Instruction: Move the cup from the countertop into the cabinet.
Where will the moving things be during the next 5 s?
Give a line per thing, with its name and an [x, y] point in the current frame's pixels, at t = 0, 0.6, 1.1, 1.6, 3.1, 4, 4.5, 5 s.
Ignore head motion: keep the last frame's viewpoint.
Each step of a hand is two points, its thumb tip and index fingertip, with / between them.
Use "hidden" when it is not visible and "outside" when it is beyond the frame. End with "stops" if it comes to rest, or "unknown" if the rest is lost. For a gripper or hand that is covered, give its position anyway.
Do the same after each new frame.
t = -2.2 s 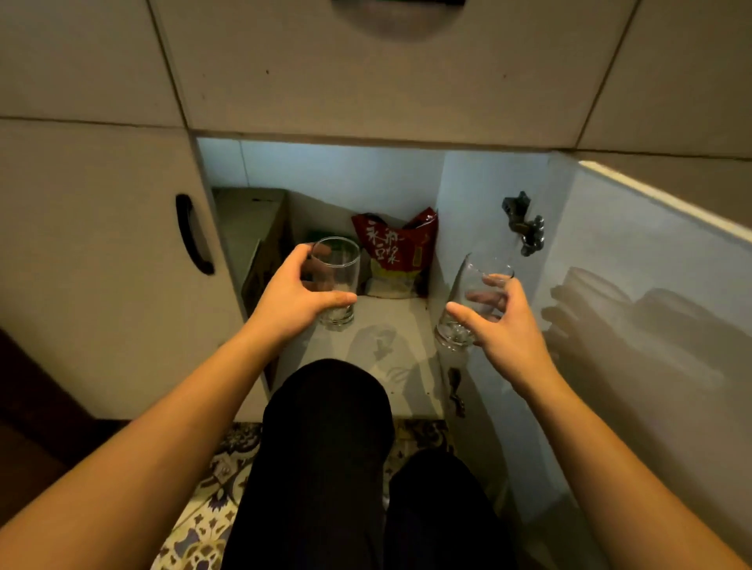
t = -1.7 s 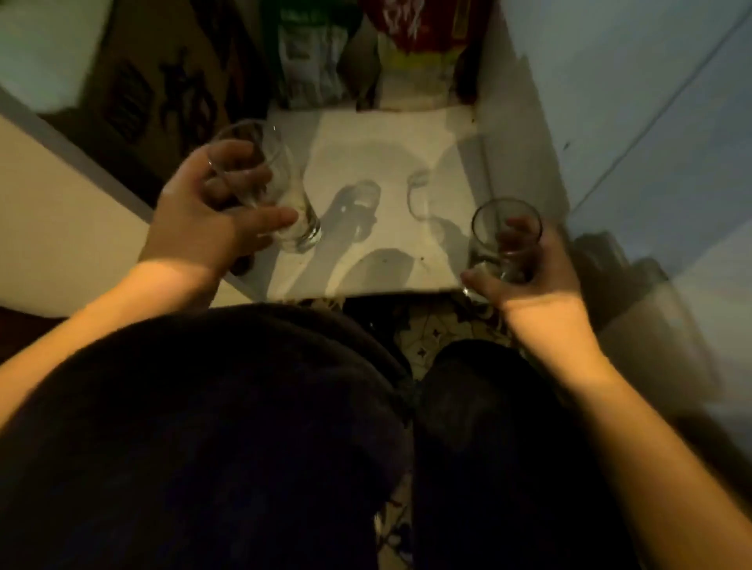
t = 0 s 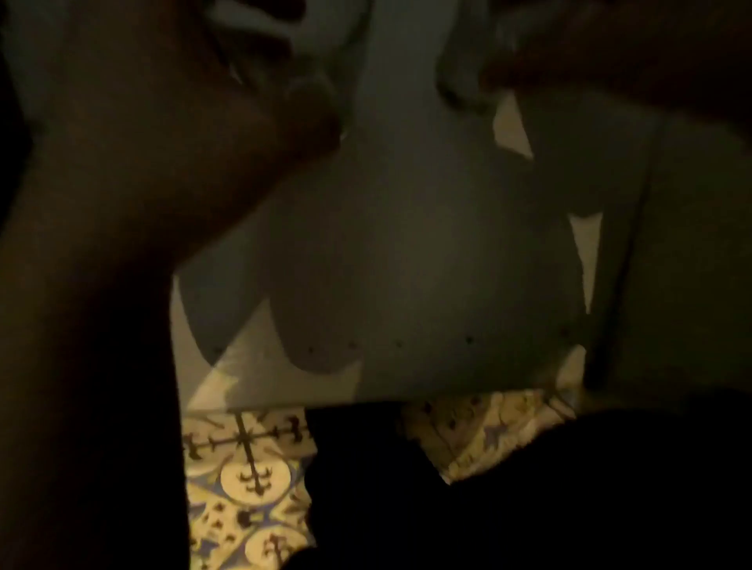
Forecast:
tall clear glass tumbler: hidden [421, 60] outside outside outside outside hidden hidden

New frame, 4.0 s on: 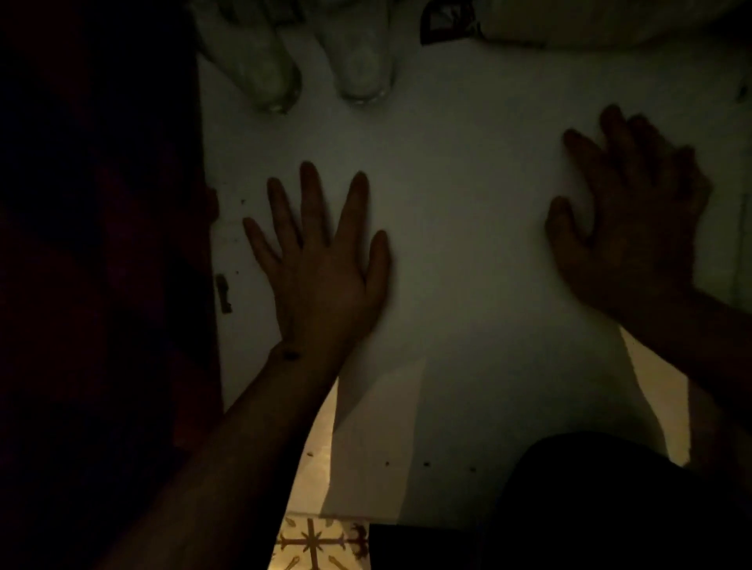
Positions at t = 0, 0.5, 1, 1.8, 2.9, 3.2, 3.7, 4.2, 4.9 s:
left hand: [378, 237]/[352, 180] [406, 283]/[368, 223] [433, 474]/[421, 386] unknown
right hand: [558, 201]/[580, 133] [529, 252]/[569, 191] [472, 465]/[494, 372] unknown

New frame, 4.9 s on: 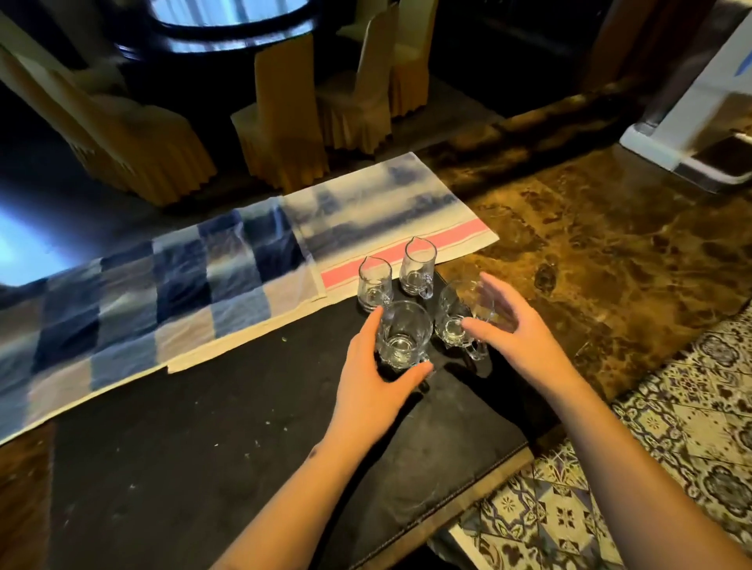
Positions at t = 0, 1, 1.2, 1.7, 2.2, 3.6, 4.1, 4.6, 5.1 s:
wide glass mug with handle: [404, 336] [369, 429] [325, 542] outside outside [318, 544] [293, 486] [270, 493] [268, 464]
wide glass mug with handle: [468, 315] [446, 395] [420, 469] outside outside [374, 502] [343, 465] [312, 457] [298, 444]
left hand: [433, 364]/[380, 304] [408, 478]/[359, 407] outside/[301, 529] outside outside [336, 557]/[312, 537] [272, 512]/[250, 503] [283, 490]/[260, 499] [279, 468]/[256, 464]
right hand: [461, 324]/[475, 273] [433, 440]/[447, 367] [397, 557]/[408, 457] outside outside [366, 530]/[371, 505] [337, 489]/[346, 462] [304, 478]/[307, 449] [290, 463]/[294, 437]

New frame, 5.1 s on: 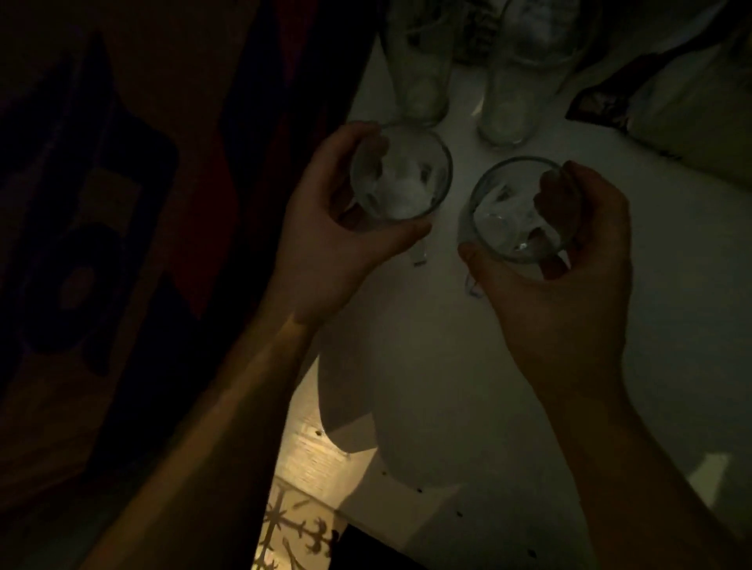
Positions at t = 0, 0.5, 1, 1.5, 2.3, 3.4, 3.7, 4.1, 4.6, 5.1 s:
wide glass mug with handle: [401, 182] [389, 178] [374, 157] stops
wide glass mug with handle: [519, 217] [513, 201] [478, 190] [467, 186] stops
left hand: [419, 228]/[368, 140] [398, 232]/[381, 126] [389, 201]/[342, 101] [456, 373]/[447, 308] [429, 377]/[419, 313] [390, 511]/[392, 440] [351, 522]/[381, 442] [327, 518]/[351, 441] unknown
right hand: [464, 250]/[556, 177] [459, 233]/[545, 158] [429, 221]/[512, 141] [601, 400]/[668, 361] [595, 392]/[666, 355] outside/[471, 502] outside/[464, 545] outside unknown

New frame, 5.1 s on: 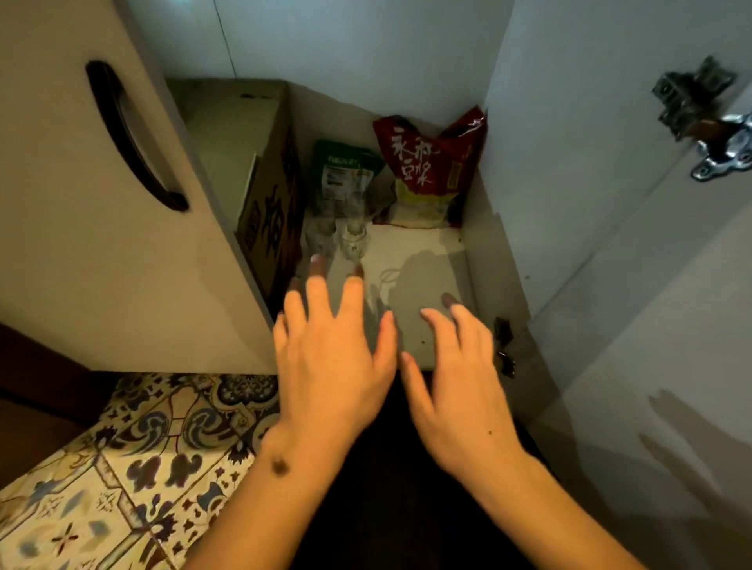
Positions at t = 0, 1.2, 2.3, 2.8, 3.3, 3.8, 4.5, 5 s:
left hand: [390, 316]/[357, 274] [335, 459]/[304, 396] unknown
right hand: [407, 351]/[427, 307] [346, 453]/[372, 396] unknown

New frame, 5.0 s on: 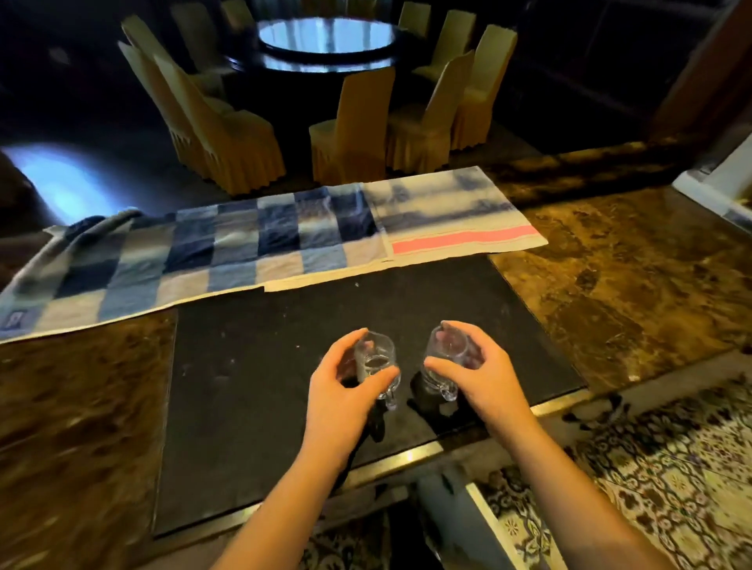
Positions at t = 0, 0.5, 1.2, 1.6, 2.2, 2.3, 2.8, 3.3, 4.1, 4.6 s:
small spouted glass jug: [376, 364] [279, 561] outside outside outside outside outside outside [338, 557] [340, 536]
small spouted glass jug: [445, 360] [381, 519] outside outside outside outside [379, 560] outside [397, 541] [391, 520]
left hand: [396, 371]/[372, 330] outside/[271, 513] outside outside outside outside outside/[344, 563] outside [351, 558]/[333, 535] [350, 542]/[338, 519]
right hand: [425, 363]/[439, 327] [359, 539]/[369, 477] outside outside outside/[391, 569] outside/[389, 557] outside/[373, 555] outside/[377, 557] [387, 541]/[395, 520] [385, 525]/[389, 503]

